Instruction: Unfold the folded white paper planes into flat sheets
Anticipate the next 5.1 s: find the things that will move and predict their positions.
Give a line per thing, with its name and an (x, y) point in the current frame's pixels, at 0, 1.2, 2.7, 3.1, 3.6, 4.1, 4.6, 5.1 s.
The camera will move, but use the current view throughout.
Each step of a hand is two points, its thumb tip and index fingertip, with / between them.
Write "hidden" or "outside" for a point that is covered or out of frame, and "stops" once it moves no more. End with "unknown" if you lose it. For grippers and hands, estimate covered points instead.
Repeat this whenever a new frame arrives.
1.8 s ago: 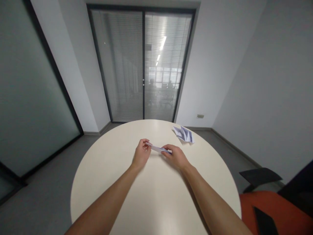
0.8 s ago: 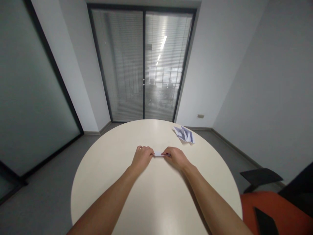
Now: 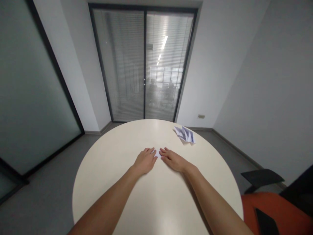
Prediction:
white paper plane sheet: (158, 154) (160, 151) (177, 130) (179, 130) (178, 134) stops
left hand: (156, 157)/(157, 152) (154, 156)/(154, 149) (151, 154)/(146, 146) (151, 154)/(146, 146) (151, 154)/(147, 146) (151, 154)/(148, 146) (156, 157)/(154, 148) (156, 157)/(154, 148)
right hand: (161, 158)/(157, 154) (169, 154)/(167, 152) (182, 135)/(184, 136) (182, 134)/(183, 137) (181, 140)/(184, 139) (173, 142)/(176, 137) (159, 158)/(161, 148) (159, 158)/(161, 148)

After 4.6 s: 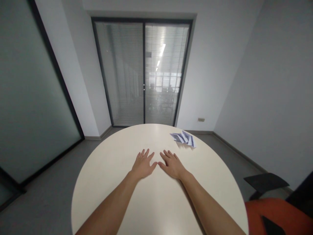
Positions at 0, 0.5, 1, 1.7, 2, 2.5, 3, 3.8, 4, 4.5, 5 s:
white paper plane sheet: (179, 138) (179, 138) (179, 138) (179, 138) (179, 138) (176, 137) (164, 142) (157, 145) (158, 145) (158, 144) (163, 149)
white paper plane sheet: (182, 138) (182, 138) (182, 138) (182, 138) (182, 138) (178, 136) (164, 141) (157, 143) (158, 143) (159, 142) (163, 147)
left hand: (157, 163)/(154, 153) (157, 162)/(154, 153) (156, 162)/(154, 152) (156, 162)/(154, 152) (158, 152)/(156, 148) (158, 148)/(159, 144) (161, 142)/(159, 140) (152, 140)/(151, 138) (153, 140)/(152, 138) (155, 140)/(152, 137) (157, 143)/(152, 137)
right hand: (159, 163)/(161, 153) (159, 163)/(161, 153) (159, 162)/(160, 152) (160, 162)/(161, 152) (168, 143)/(167, 140) (180, 135)/(181, 132) (166, 141)/(167, 138) (161, 152)/(159, 144) (162, 151)/(160, 149) (166, 148)/(164, 145) (175, 143)/(172, 142)

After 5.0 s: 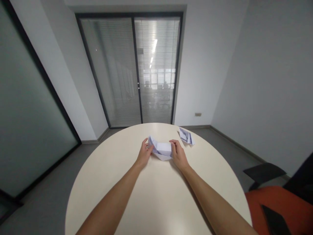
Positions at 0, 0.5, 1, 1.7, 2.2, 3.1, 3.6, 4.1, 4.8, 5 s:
white paper plane sheet: (161, 149) (157, 149) (155, 149) (147, 152) (148, 158) (151, 154) (149, 153) (149, 154) (153, 156) (155, 155)
white paper plane sheet: (161, 148) (157, 147) (156, 147) (147, 149) (148, 155) hidden hidden hidden hidden hidden
left hand: (154, 144)/(148, 138) (151, 144)/(146, 139) (146, 143)/(144, 140) (145, 149)/(133, 140) (143, 153)/(130, 143) (139, 147)/(141, 145) (139, 147)/(140, 145) (140, 148)/(141, 147) (139, 150)/(139, 147) (141, 148)/(140, 148)
right hand: (172, 143)/(169, 142) (162, 151)/(160, 146) (163, 156)/(161, 158) (150, 164)/(150, 165) (159, 165)/(149, 154) (161, 156)/(158, 150) (160, 161)/(156, 153) (159, 160)/(159, 163) (169, 144)/(168, 145) (174, 141)/(172, 143)

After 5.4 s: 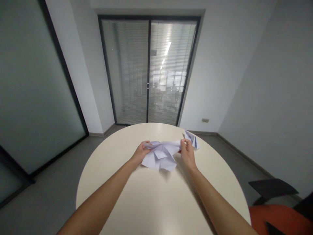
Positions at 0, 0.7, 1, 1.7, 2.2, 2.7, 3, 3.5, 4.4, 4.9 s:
white paper plane sheet: (161, 157) (168, 160) (170, 155) (167, 150) (159, 147) (157, 147) (161, 144) (161, 151) (136, 151) (138, 151)
white paper plane sheet: hidden (149, 145) (149, 145) hidden hidden hidden hidden hidden (161, 149) (175, 145)
left hand: (153, 149)/(150, 143) (160, 164)/(163, 150) (160, 159)/(161, 148) (155, 145)/(155, 147) (149, 143)/(151, 142) (147, 142)/(148, 141) (147, 144)/(149, 141) (144, 153)/(148, 149) (127, 144)/(124, 135) (144, 154)/(141, 146)
right hand: (182, 140)/(181, 142) (186, 139)/(185, 136) (193, 138)/(192, 137) (190, 140)/(189, 138) (180, 142)/(173, 140) (175, 149)/(174, 151) (178, 146)/(179, 145) (185, 144)/(185, 143) (172, 151)/(168, 148) (186, 146)/(183, 140)

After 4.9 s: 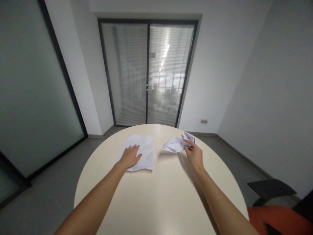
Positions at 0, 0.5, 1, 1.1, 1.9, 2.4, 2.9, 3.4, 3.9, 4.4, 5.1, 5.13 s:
white paper plane sheet: (175, 146) (164, 152) (161, 152) (161, 152) (160, 149) (161, 149) (159, 152) (158, 152) (157, 147) (160, 150) (166, 153) (166, 154)
left hand: (144, 155)/(141, 147) (159, 150)/(158, 146) (154, 148)/(156, 146) (153, 147)/(155, 146) (150, 146)/(152, 145) (154, 147)/(154, 144) (156, 146)/(156, 145) (153, 144)/(153, 144) unknown
right hand: (185, 146)/(183, 140) (172, 151)/(169, 146) (174, 150)/(170, 147) (175, 150)/(171, 149) (178, 146)/(178, 147) (173, 152)/(173, 149) (167, 154)/(164, 149) (168, 156)/(164, 157) (168, 156)/(165, 155) (175, 149)/(170, 147) (181, 142)/(181, 143) (181, 142)/(181, 142)

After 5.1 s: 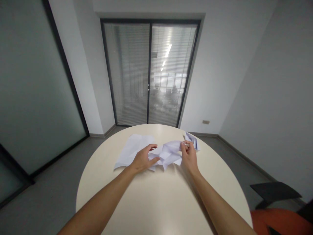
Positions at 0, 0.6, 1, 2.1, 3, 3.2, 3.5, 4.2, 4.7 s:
white paper plane sheet: (166, 155) (159, 150) (159, 148) (161, 151) (162, 154) (163, 149) (162, 152) (164, 151) (163, 155)
left hand: (159, 159)/(158, 147) (146, 140)/(149, 143) (143, 139)/(147, 140) (143, 139)/(144, 141) (148, 140)/(150, 143) (144, 137)/(145, 138) (144, 137)/(149, 140) (151, 142)/(155, 142) (146, 138)/(150, 138)
right hand: (182, 143)/(182, 144) (172, 149)/(178, 146) (175, 148)/(174, 150) (174, 149)/(172, 151) (174, 149)/(172, 151) (174, 154)/(171, 149) (174, 155)/(169, 150) (176, 155)/(172, 149) (175, 153)/(173, 149)

